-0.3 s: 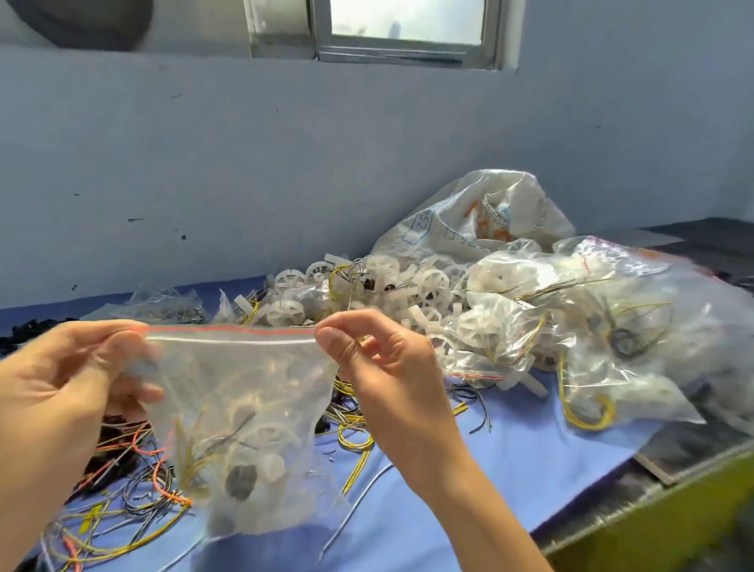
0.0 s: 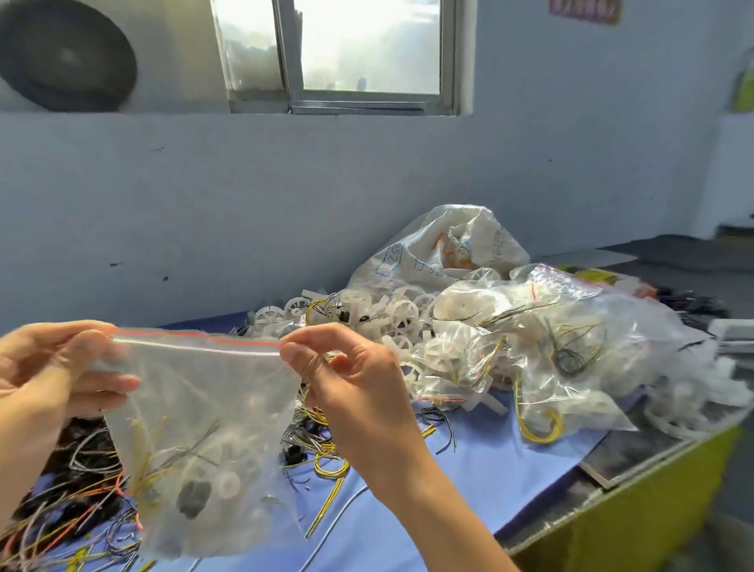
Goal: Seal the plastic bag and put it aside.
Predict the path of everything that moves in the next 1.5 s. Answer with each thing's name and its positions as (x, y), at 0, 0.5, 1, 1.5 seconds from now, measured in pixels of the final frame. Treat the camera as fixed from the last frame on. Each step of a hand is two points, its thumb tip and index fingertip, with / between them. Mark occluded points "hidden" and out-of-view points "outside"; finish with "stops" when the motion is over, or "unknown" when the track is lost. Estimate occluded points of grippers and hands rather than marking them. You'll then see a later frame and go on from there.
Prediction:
clear zip bag of plastic parts and wires: (206, 439) (293, 348) (512, 222) (532, 281)
left hand: (95, 336)/(116, 340) (252, 253)/(261, 256) (482, 194)/(485, 194) (500, 291)/(502, 295)
right hand: (282, 349)/(280, 349) (367, 295)/(360, 292) (553, 216)/(546, 219) (560, 305)/(548, 309)

